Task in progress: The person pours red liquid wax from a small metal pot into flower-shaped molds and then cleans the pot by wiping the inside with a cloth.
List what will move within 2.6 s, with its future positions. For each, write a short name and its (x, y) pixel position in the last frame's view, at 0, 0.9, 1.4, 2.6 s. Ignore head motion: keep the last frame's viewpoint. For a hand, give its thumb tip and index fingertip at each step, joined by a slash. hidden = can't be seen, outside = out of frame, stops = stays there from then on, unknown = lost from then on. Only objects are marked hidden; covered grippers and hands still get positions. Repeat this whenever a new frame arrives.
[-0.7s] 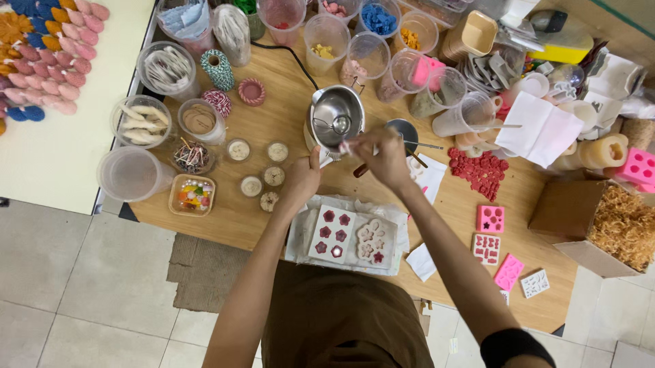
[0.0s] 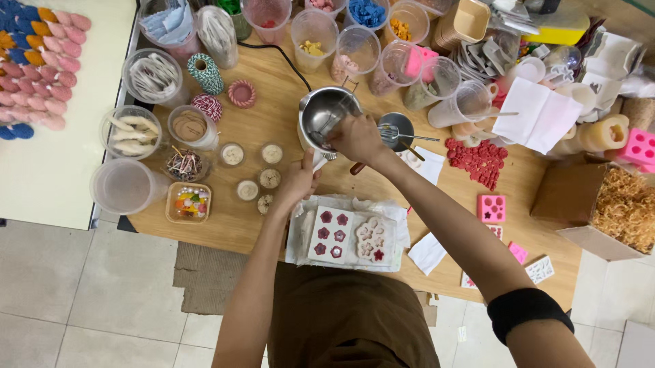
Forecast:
crumpled red-stained white cloth: (332, 137) (470, 191) (451, 174) (516, 311)
left hand: (311, 148)/(316, 179) (311, 139)/(293, 143) (292, 198)/(278, 197) (265, 224)/(264, 221)
right hand: (333, 143)/(333, 141) (475, 197)/(469, 193) (462, 182)/(455, 175) (513, 323)/(510, 314)

